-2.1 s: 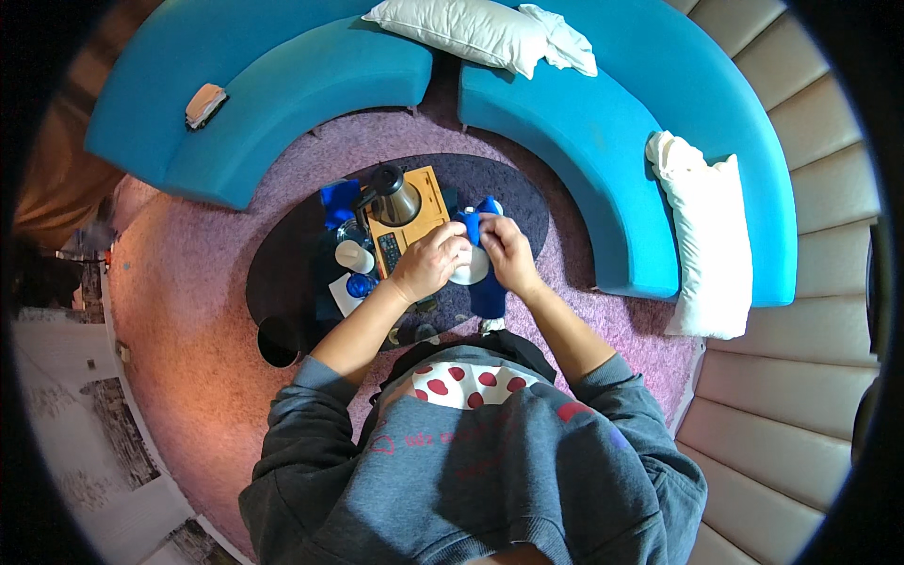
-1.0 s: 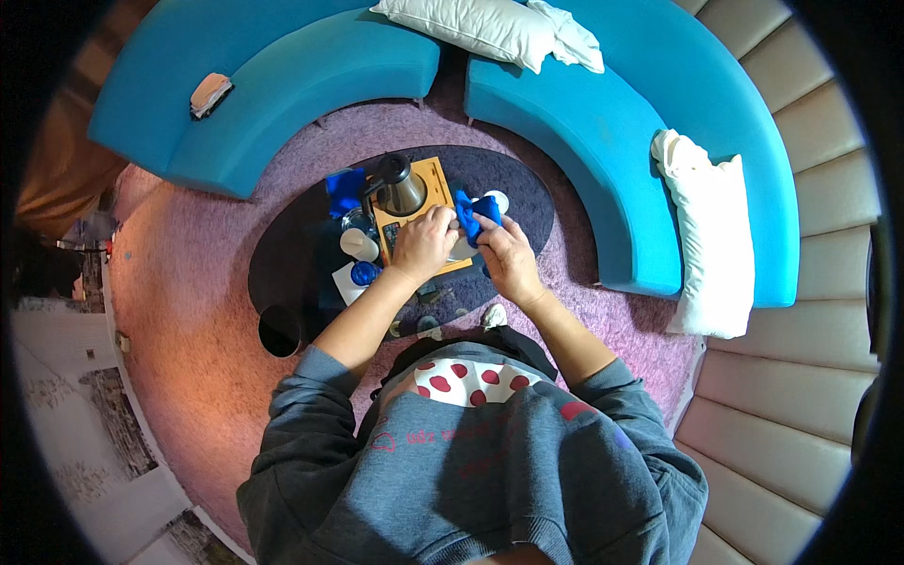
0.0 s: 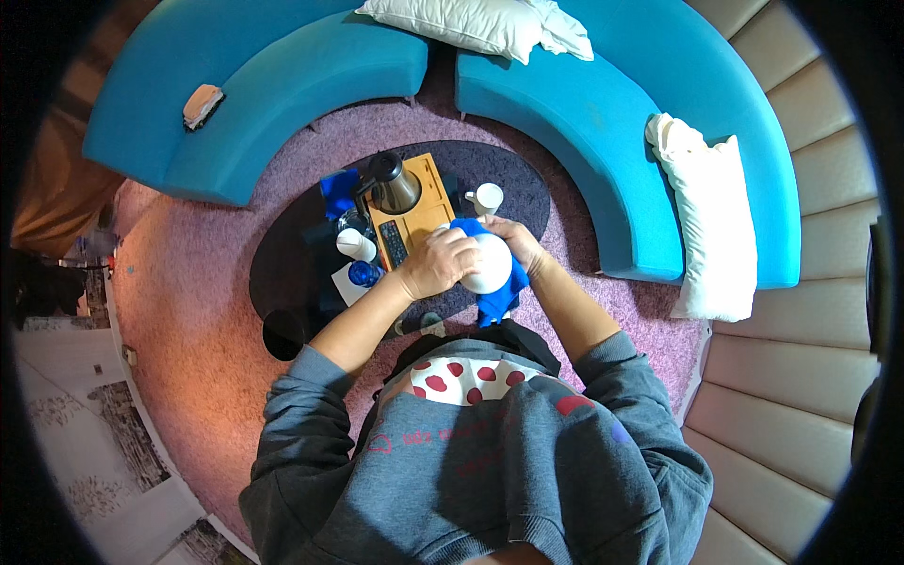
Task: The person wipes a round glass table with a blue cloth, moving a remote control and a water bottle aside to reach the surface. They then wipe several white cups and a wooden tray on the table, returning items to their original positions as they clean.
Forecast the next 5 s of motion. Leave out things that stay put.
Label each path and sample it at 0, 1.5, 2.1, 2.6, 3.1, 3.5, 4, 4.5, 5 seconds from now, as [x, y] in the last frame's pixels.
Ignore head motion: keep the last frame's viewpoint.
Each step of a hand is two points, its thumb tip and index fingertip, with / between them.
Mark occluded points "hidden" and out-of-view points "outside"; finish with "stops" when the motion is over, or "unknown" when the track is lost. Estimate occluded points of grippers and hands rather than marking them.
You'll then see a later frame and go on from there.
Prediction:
blue cleaning cloth: [499, 290] [513, 247] [512, 252] [509, 262] [511, 258] [508, 244] [511, 238] [514, 199] [505, 196]
white cup lid: [484, 263] [496, 246] [497, 239] [494, 241] [494, 243] [501, 216] [501, 216] hidden hidden
white cup with handle: [487, 199] [487, 199] [487, 199] [487, 199] [487, 199] [487, 199] [490, 202] [504, 211] [501, 220]
left hand: [476, 266]/[476, 254] [498, 260]/[486, 259] [499, 256]/[490, 252] [497, 258]/[490, 252] [494, 260]/[489, 253] [496, 224]/[487, 211] [489, 220]/[486, 189] [507, 233]/[497, 196] [491, 242]/[507, 209]
right hand: [481, 224]/[473, 226] [507, 264]/[510, 258] [513, 262]/[514, 257] [513, 260]/[514, 258] [516, 257]/[517, 254] [512, 246]/[514, 244] [514, 243]/[515, 241] [515, 206]/[512, 199] [505, 202]/[497, 198]

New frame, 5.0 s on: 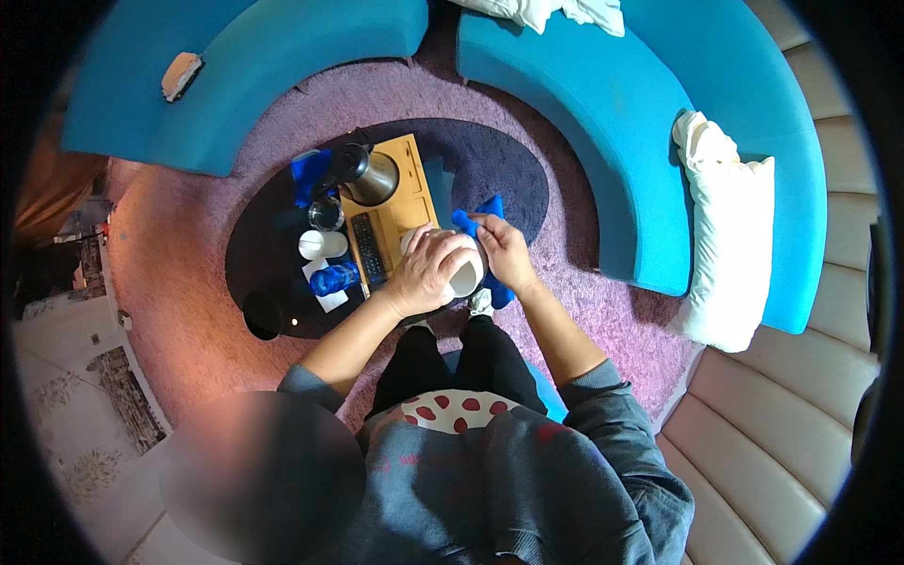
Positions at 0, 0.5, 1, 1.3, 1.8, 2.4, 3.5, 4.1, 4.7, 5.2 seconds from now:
blue cleaning cloth: [476, 223] [425, 242] [417, 283] [422, 282] [409, 271] [389, 277] [401, 261] [393, 251] [431, 256] [395, 259]
white cup with handle: [460, 267] [415, 292] [396, 318] [393, 319] [397, 323] [373, 309] [381, 304] [375, 293] [386, 281] [369, 260]
left hand: [452, 280]/[472, 250] [422, 301]/[420, 267] [406, 324]/[397, 303] [399, 324]/[390, 302] [404, 328]/[396, 307] [393, 312]/[366, 274] [401, 317]/[369, 272] [400, 305]/[362, 259] [404, 305]/[363, 247] [390, 286]/[364, 236]
right hand: [475, 231]/[466, 223] [438, 270]/[421, 257] [441, 284]/[432, 270] [458, 289]/[454, 276] [428, 319]/[411, 294] [400, 331]/[391, 303] [406, 304]/[410, 277] [403, 294]/[402, 267] [429, 265]/[439, 233] [411, 310]/[394, 272]

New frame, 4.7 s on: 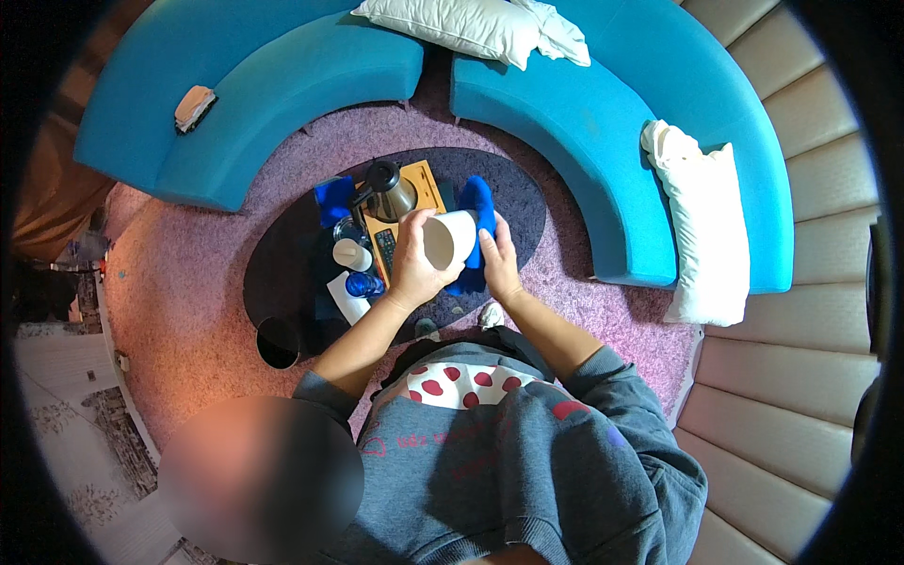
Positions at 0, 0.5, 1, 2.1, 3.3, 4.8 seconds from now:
blue cleaning cloth: [477, 226] [453, 223] [453, 224] [478, 209] [490, 242] [482, 232]
white cup with handle: [448, 239] [426, 232] [426, 231] [460, 250] [472, 285] [466, 261]
left hand: [460, 263]/[431, 208] [445, 252]/[421, 213] [447, 244]/[424, 212] [425, 242]/[464, 242] [478, 290]/[473, 254] [469, 278]/[470, 237]
right hand: [478, 231]/[482, 208] [462, 274]/[458, 226] [452, 271]/[459, 216] [483, 194]/[471, 195] [484, 238]/[478, 235] [491, 230]/[486, 217]

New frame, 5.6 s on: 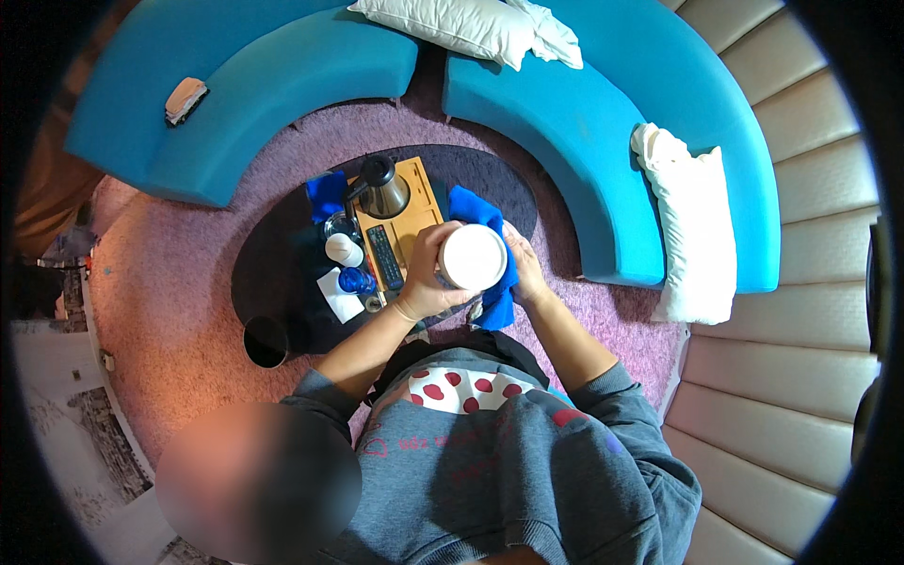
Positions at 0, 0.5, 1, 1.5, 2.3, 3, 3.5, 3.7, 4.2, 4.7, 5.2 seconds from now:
blue cleaning cloth: [492, 233] [496, 248] [510, 278] [506, 239] [457, 202] [453, 213] [461, 212] [467, 212] [475, 217] [503, 238] [520, 236]
white cup with handle: [472, 258] [470, 258] [498, 261] [484, 241] [433, 209] [427, 222] stops
left hand: [479, 289]/[455, 226] [453, 225]/[468, 230] [507, 284]/[493, 231] [497, 268]/[475, 221] [447, 230]/[423, 194] [437, 239]/[416, 209] [429, 242]/[415, 209] [427, 241]/[416, 208] [420, 237]/[416, 205] [486, 265]/[479, 252] [489, 246]/[483, 242]
right hand: [502, 227]/[481, 220] [504, 241]/[496, 220] [516, 245]/[500, 241] [512, 233]/[502, 228] [466, 192]/[459, 191] [461, 208]/[457, 207] [472, 206]/[468, 205] [478, 207]/[474, 205] [485, 214]/[482, 213] [510, 237]/[508, 234] [530, 233]/[526, 231]

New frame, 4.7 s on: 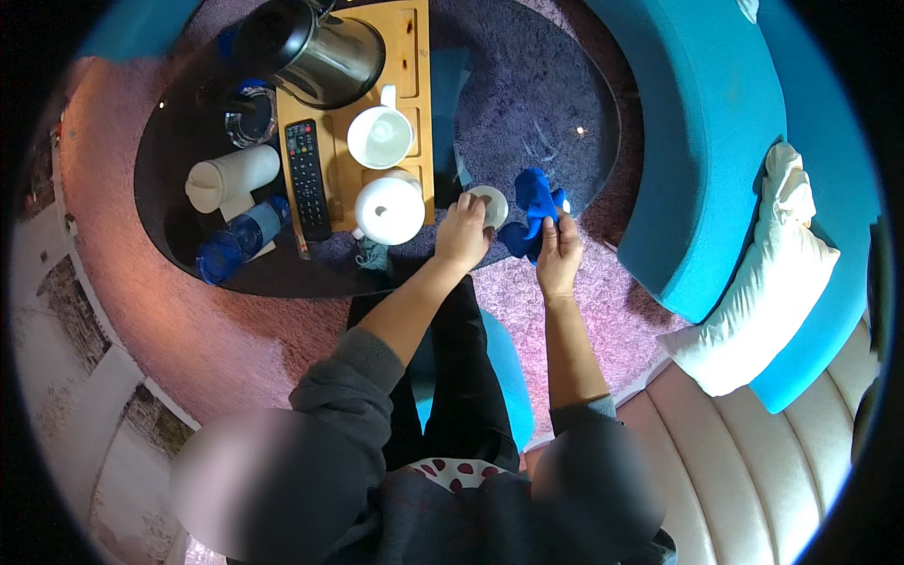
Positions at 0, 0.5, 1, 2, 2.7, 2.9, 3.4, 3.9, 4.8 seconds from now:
blue cleaning cloth: [534, 212] [565, 218] [516, 211] [497, 176] [498, 141] [500, 135] [513, 151] [516, 191] [500, 185]
white cup lid: [486, 208] [506, 206] [386, 137] [377, 138] stops
left hand: [487, 228]/[485, 203] [502, 215]/[496, 204] [382, 142]/[373, 129] [443, 214]/[443, 187] [479, 196]/[496, 155] [489, 178]/[498, 151] [485, 187]/[489, 176] [484, 182]/[491, 150] [466, 190]/[476, 177]
right hand: [548, 217]/[546, 208] [584, 224]/[579, 215] [533, 218]/[527, 209] [496, 210]/[499, 186] [520, 180]/[508, 158] [529, 178]/[520, 157] [527, 196]/[523, 187] [563, 195]/[559, 181] [478, 200]/[489, 167]

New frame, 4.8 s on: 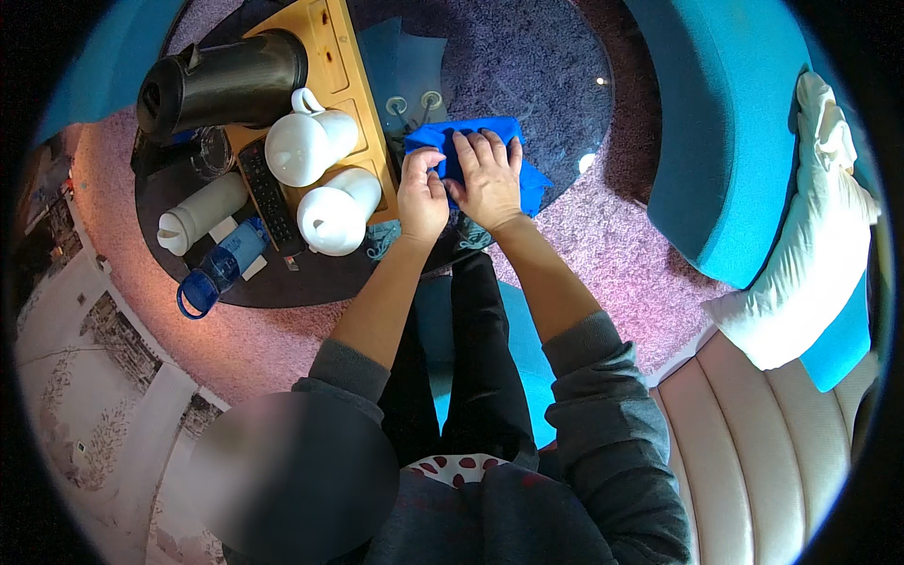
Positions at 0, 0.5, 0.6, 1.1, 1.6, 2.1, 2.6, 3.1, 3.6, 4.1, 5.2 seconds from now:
blue cleaning cloth: [473, 160] [486, 178] [501, 175] [494, 130] [490, 125] [489, 132] [486, 120] [479, 114] [470, 105] [466, 106] [529, 117]
left hand: [434, 173]/[441, 157] [457, 174]/[443, 152] [458, 168]/[449, 154] [461, 210]/[465, 188] [472, 149]/[472, 106] [454, 142]/[452, 123] [431, 111]/[417, 78] [497, 180]/[490, 127] [495, 149]/[467, 102] [477, 150]/[456, 108] [527, 162]/[521, 119]
right hand: [453, 180]/[455, 142] [523, 160]/[513, 149] [550, 152]/[539, 141] [571, 195]/[562, 182] [535, 130]/[525, 109] [555, 131]/[557, 117] [533, 81]/[536, 59] [510, 173]/[496, 142] [496, 131]/[476, 100] [483, 139]/[469, 111] [542, 143]/[535, 120]

